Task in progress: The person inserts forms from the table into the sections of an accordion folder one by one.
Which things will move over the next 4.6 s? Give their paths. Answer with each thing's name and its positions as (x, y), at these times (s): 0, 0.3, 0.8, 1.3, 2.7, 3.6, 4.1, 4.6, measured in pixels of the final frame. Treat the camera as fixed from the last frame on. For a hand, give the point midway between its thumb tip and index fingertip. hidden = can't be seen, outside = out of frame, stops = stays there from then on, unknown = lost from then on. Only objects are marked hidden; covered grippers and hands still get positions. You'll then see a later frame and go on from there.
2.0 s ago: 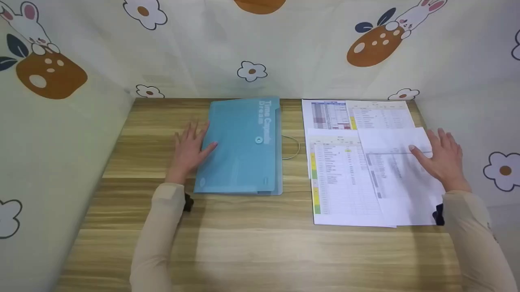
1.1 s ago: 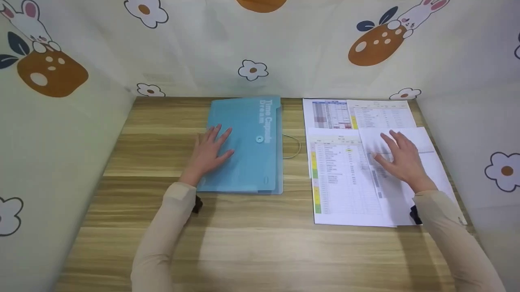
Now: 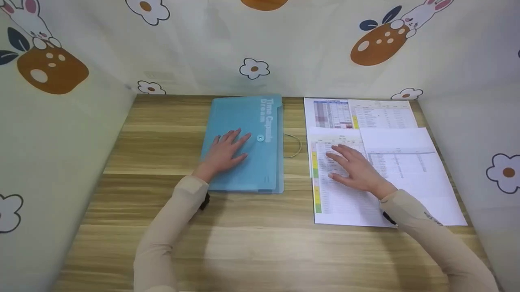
right hand: (325, 167) (313, 174) (297, 185) (286, 196) (284, 200) stops

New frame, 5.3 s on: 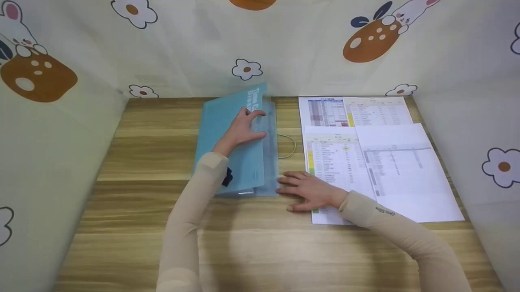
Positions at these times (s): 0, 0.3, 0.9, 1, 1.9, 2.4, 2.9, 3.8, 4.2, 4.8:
left hand: (263, 126) (258, 121) (251, 116) stops
right hand: (280, 202) (280, 202) (280, 202) (280, 202) (281, 202) (299, 174) (347, 143) (423, 145) (429, 154) (433, 166)

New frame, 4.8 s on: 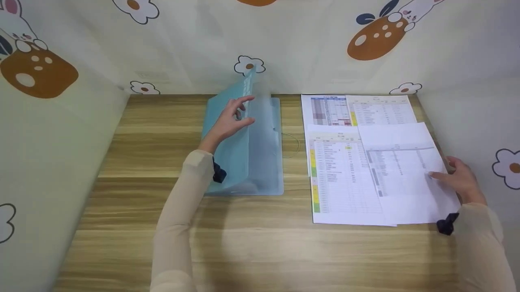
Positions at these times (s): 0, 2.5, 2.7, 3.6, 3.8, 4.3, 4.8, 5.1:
white form with gray table: (408, 171) (398, 153) (395, 150) (372, 141) (368, 140) (355, 140) (353, 143) (351, 136)
right hand: (436, 167) (431, 164) (426, 162) (404, 154) (400, 153) (388, 151) (382, 155) (379, 153)

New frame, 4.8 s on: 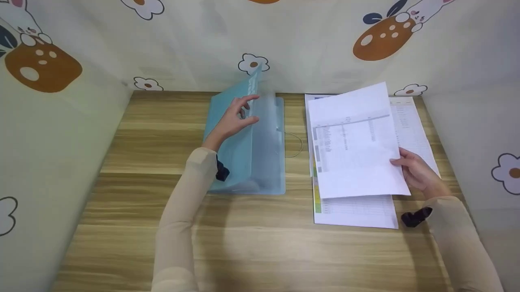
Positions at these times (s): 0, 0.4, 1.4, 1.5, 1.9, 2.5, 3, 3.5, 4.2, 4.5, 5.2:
white form with gray table: (357, 144) (355, 137) (323, 137) (321, 136) (311, 134) (298, 127) (289, 124) (278, 129) (273, 131) stops
right hand: (386, 156) (383, 155) (351, 151) (350, 150) (340, 144) (326, 136) (320, 135) (306, 139) (294, 140) (297, 148) (297, 151)

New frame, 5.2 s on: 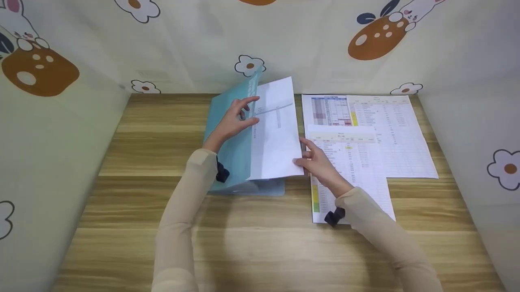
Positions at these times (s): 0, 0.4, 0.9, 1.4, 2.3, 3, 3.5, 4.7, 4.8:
right hand: (294, 151) (284, 151) (272, 153) (270, 156) (261, 161) (282, 150) (313, 142) (378, 159) (377, 159)

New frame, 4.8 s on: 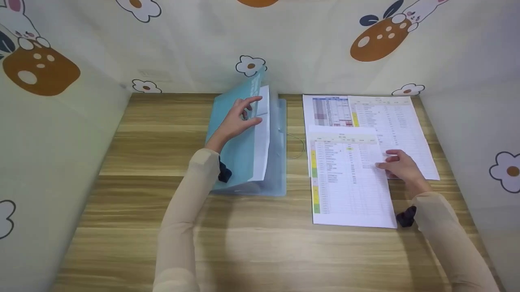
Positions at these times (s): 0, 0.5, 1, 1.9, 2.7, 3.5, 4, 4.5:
form with yellow and green margin: (349, 174) (348, 175) (348, 173) (351, 169) (355, 159) (346, 138) (335, 132) (323, 130)
right hand: (378, 161) (374, 165) (374, 170) (373, 170) (383, 159) (373, 145) (361, 142) (347, 141)

